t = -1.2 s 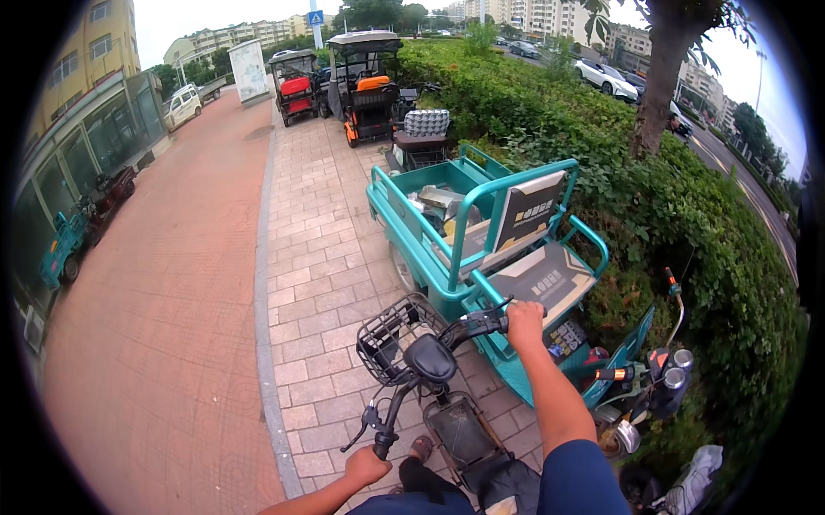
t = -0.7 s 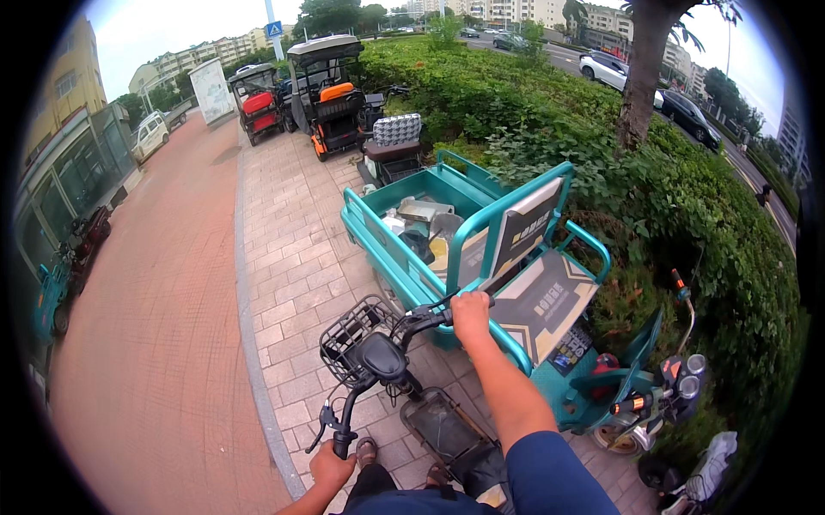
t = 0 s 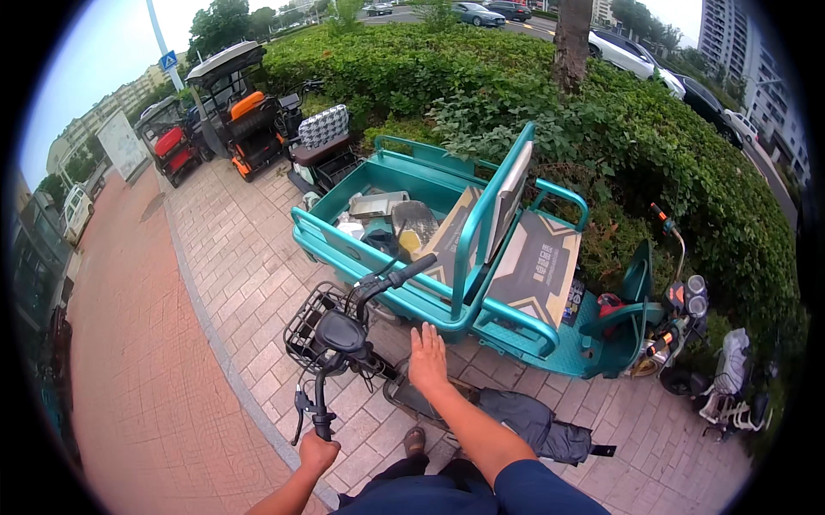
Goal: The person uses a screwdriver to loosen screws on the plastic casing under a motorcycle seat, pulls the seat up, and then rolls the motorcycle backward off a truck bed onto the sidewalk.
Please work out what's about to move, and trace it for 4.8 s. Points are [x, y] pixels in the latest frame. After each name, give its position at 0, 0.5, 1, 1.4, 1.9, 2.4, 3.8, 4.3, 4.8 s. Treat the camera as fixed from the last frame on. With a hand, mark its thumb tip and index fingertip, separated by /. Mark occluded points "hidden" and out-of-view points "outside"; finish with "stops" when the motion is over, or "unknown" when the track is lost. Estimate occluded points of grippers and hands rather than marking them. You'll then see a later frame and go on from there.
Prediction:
black electric scooter with wire basket: [432, 397] [417, 378] [414, 369] [410, 364] [419, 363] stops
red and black screwdriver: hidden hidden hidden hidden hidden [548, 514] outside hidden hidden
left hand: [334, 443]/[330, 436] [297, 367]/[293, 363] [303, 307]/[298, 306] [319, 290]/[316, 300] [381, 424]/[385, 407] outside/[565, 492] [747, 439]/[743, 437] unknown
right hand: [417, 353]/[418, 330] [466, 463]/[468, 453] outside outside/[462, 512] [466, 503]/[478, 495] outside/[560, 507] outside unknown

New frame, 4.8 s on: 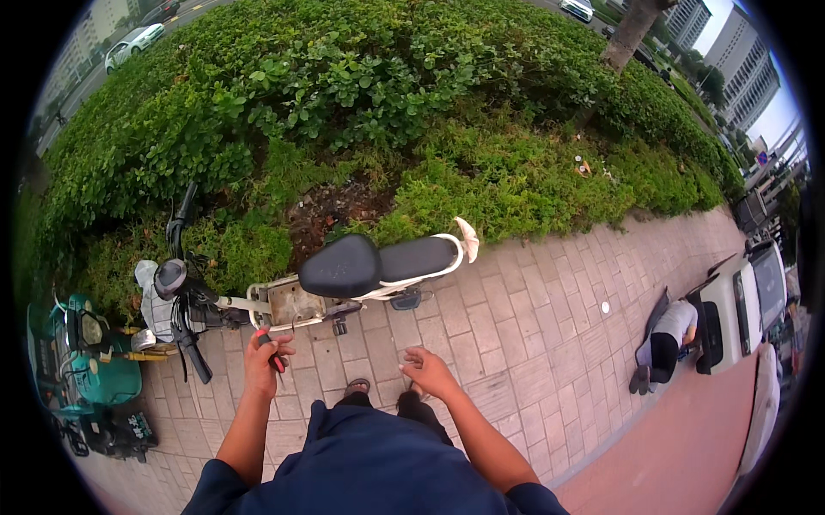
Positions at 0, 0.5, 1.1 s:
red and black screwdriver: [271, 351] [177, 389] hidden
left hand: [272, 342]/[271, 329] [183, 388]/[179, 386] [199, 373]/[195, 374]
right hand: [401, 368]/[408, 351] [464, 269]/[481, 263] [468, 257]/[469, 262]

